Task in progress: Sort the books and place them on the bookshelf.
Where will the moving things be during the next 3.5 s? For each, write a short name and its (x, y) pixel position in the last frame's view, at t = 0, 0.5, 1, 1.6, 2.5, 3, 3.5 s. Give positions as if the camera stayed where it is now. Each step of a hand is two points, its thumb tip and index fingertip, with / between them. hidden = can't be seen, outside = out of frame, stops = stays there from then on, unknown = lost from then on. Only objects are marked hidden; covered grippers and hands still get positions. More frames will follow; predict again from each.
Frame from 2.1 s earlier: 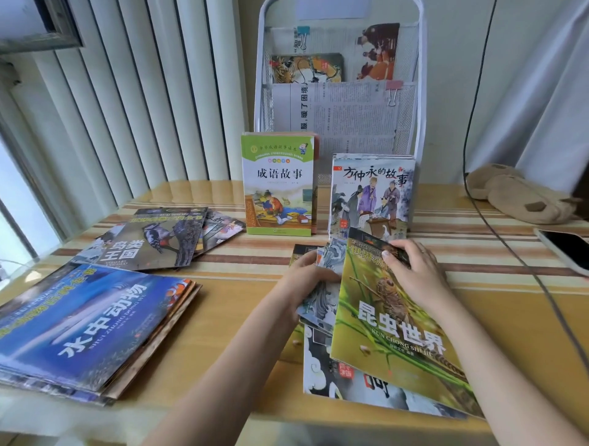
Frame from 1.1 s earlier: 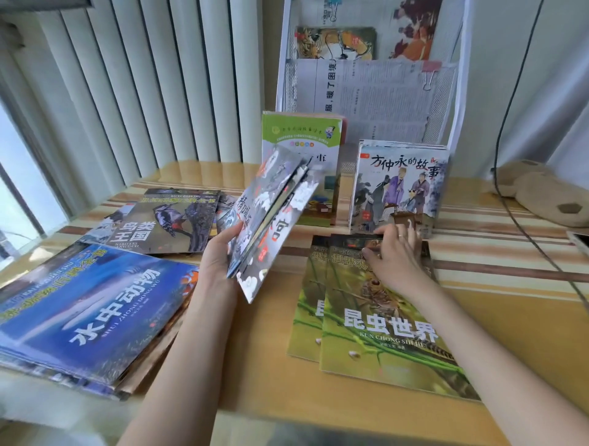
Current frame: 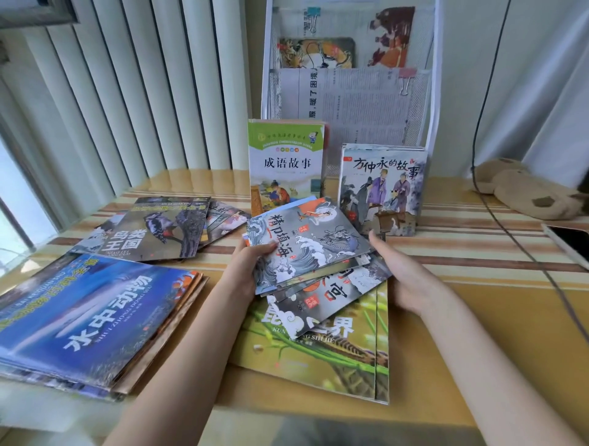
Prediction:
green insect book: (318, 345) (392, 285) (398, 270) (408, 194) (167, 229) outside (22, 296)
green insect book: (382, 345) (429, 305) (469, 285) (559, 202) hidden hidden hidden
bunch of grey wave-cover booklets: (313, 257) (322, 276) (289, 305) (287, 301) stops
light blue idiom book: (290, 204) (298, 224) (288, 242) (295, 252) stops
brown woodpecker book: (158, 229) (158, 229) (158, 229) (158, 229) (158, 229) (158, 229) (170, 226)
left hand: (279, 248)/(271, 239) (289, 255)/(271, 236) (261, 278)/(251, 246) (302, 258)/(272, 208) (174, 207)/(173, 223) (30, 317)/outside (163, 230)/(125, 228)
right hand: (363, 235)/(344, 248) (416, 226)/(424, 235) (444, 197)/(458, 205) (459, 110)/(465, 142) (221, 209)/(246, 188) (112, 295)/(154, 281) (215, 221)/(224, 217)

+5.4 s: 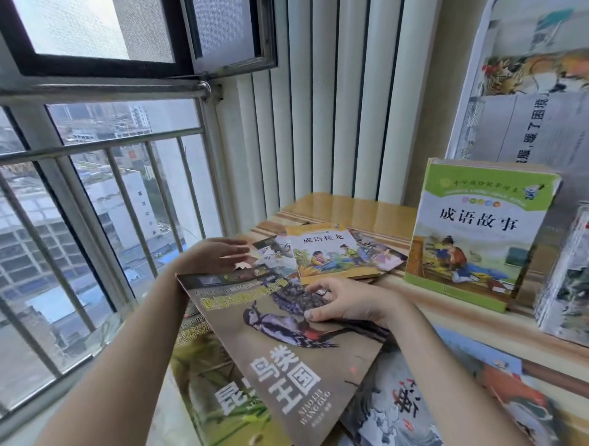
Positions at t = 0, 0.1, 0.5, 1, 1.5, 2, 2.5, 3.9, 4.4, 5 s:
brown woodpecker book: (281, 336) (272, 336) (245, 350) (237, 344) stops
yellow idiom book: (329, 251) (329, 251) (329, 251) (336, 251) (339, 255) (389, 207) (479, 242) stops
bunch of Nezha story booklets: (276, 256) (276, 256) (276, 256) (276, 256) (276, 256) (276, 256) (276, 256) (342, 254) (349, 255) (361, 240)
right hand: (298, 314)/(302, 289) (288, 316)/(290, 287) (261, 320)/(280, 296) (344, 268)/(371, 256) (352, 267)/(368, 260) (413, 236)/(414, 246) (504, 285)/(516, 292) (329, 292)/(325, 263) (334, 275)/(337, 258) (366, 234)/(373, 237)

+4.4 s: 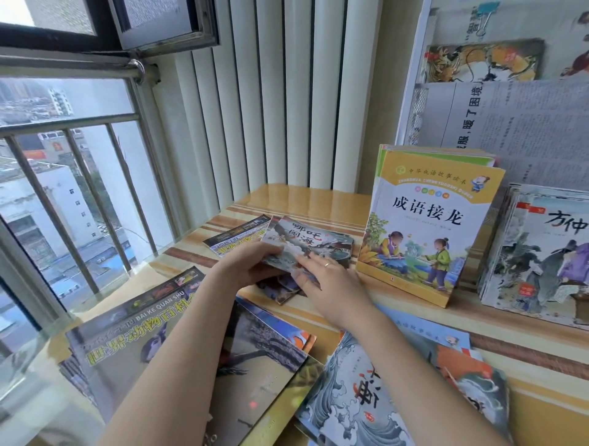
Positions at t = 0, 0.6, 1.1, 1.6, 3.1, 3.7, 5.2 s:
bunch of grey wave-cover booklets: (391, 391) (391, 391) (391, 391) (391, 391) (391, 391) outside outside
bunch of Nezha story booklets: (306, 248) (318, 231) (311, 241) (433, 359) outside outside outside
left hand: (285, 249)/(287, 250) (282, 260)/(287, 239) (298, 224)/(285, 228) (376, 273)/(366, 288) (509, 293)/(489, 237) (393, 348)/(354, 311) (373, 320)/(385, 320)
right hand: (293, 269)/(295, 250) (323, 224)/(330, 227) (317, 226)/(345, 250) (434, 311)/(462, 303) outside (430, 430)/(446, 337) (501, 439)/(449, 327)

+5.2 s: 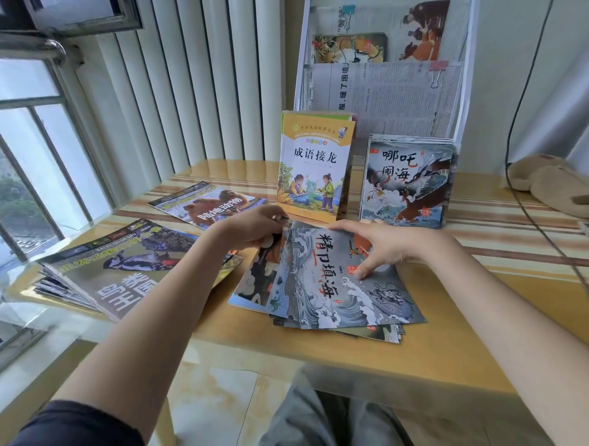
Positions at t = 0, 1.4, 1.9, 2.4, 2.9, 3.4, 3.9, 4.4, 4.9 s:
bunch of grey wave-cover booklets: (336, 280) (406, 182) (408, 176) (406, 188) (406, 179) (405, 177) (393, 181) stops
light blue idiom book: (253, 285) (253, 285) (253, 285) (253, 285) (253, 285) (253, 285) (293, 272) (302, 214) (318, 167)
left hand: (280, 229)/(287, 228) (370, 165)/(382, 186) (363, 171)/(384, 184) (376, 231)/(360, 191) (358, 214)/(359, 172) (370, 215)/(354, 176) (288, 222)/(273, 227) (269, 174)/(261, 144) (310, 202)/(274, 177)
right hand: (349, 276)/(324, 223) (429, 185)/(433, 169) (428, 185)/(437, 167) (412, 210)/(452, 179) (412, 201)/(437, 172) (382, 221)/(391, 197) (333, 225)/(347, 244) (318, 229)/(353, 186) (329, 202)/(341, 183)

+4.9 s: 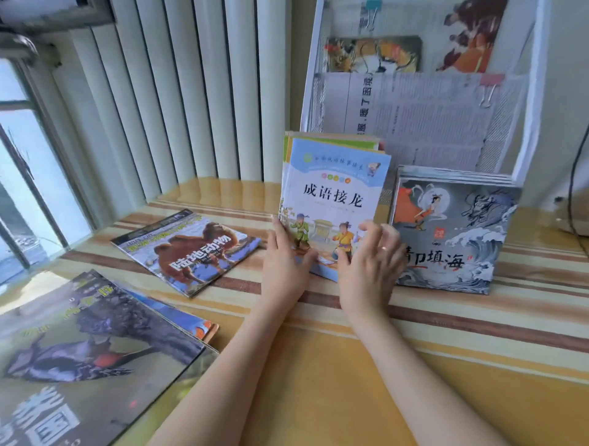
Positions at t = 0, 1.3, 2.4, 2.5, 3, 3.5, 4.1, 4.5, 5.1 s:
green insect book: (166, 394) (166, 394) (166, 394) (166, 394) (130, 437) outside hidden hidden hidden
brown woodpecker book: (83, 363) (83, 363) (83, 363) (83, 363) (29, 443) outside (11, 347) (227, 350) hidden
camel cover book: (189, 250) (181, 244) (97, 356) (91, 361) (94, 365) (18, 403) (138, 221) (331, 296) (272, 309)
left hand: (316, 251)/(271, 216) (176, 255)/(141, 252) (10, 379)/outside (24, 370)/outside outside outside (36, 173)/(15, 132) (316, 241)/(259, 182) (258, 241)/(225, 269)
right hand: (342, 253)/(359, 231) (214, 253)/(229, 228) (138, 308)/(173, 304) (110, 326)/(166, 318) (119, 345)/(170, 331) (59, 361)/(96, 349) (175, 213)/(206, 223) (387, 254)/(381, 218) (299, 266)/(323, 300)

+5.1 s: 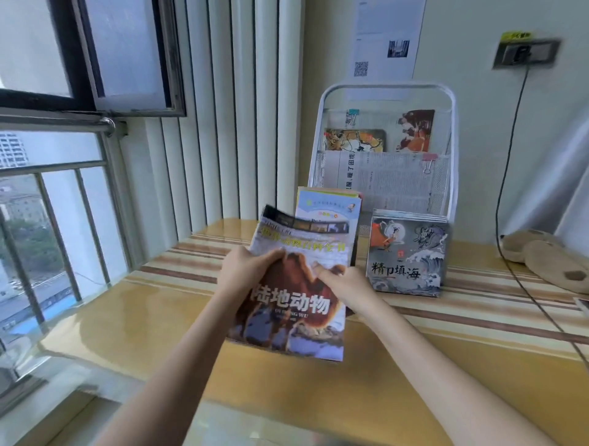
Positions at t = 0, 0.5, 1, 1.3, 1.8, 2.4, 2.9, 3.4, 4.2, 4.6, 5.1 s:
bunch of grey wave-cover booklets: (407, 256) (407, 256) (407, 256) (407, 256) (407, 256) (407, 256) (407, 256) (407, 256) (405, 256) (411, 256) (477, 281)
light blue idiom book: (329, 216) (329, 216) (319, 219) (320, 217) (323, 207) (376, 303) (367, 291) (355, 333) (348, 338) stops
camel cover book: (294, 285) (248, 328) (240, 323) stops
stack of idiom books with green cover: (329, 190) (329, 190) (330, 190) (329, 191) (326, 163) (378, 232) (367, 313) (357, 387) hidden hidden (370, 395)
stack of booklets with robed figures cover: (410, 213) (410, 213) (410, 213) (410, 213) (410, 213) (410, 213) (410, 213) (410, 213) (408, 214) (417, 212) (488, 220)
left hand: (287, 246)/(265, 266) (246, 292)/(206, 291) (319, 223)/(296, 223) (317, 223)/(308, 220) (307, 204)/(298, 198) (359, 254)/(338, 231) (363, 239)/(342, 250) (336, 271)/(327, 272) (404, 234)/(381, 243) (408, 234)/(388, 235) (469, 255)/(442, 244)
right hand: (310, 262)/(324, 283) (280, 288)/(306, 314) (327, 233)/(351, 236) (326, 232)/(349, 235) (324, 216)/(349, 210) (378, 281)/(392, 265) (376, 252)/(385, 278) (359, 293)/(397, 280) (423, 242)/(438, 256) (432, 238)/(430, 250) (512, 263)/(516, 262)

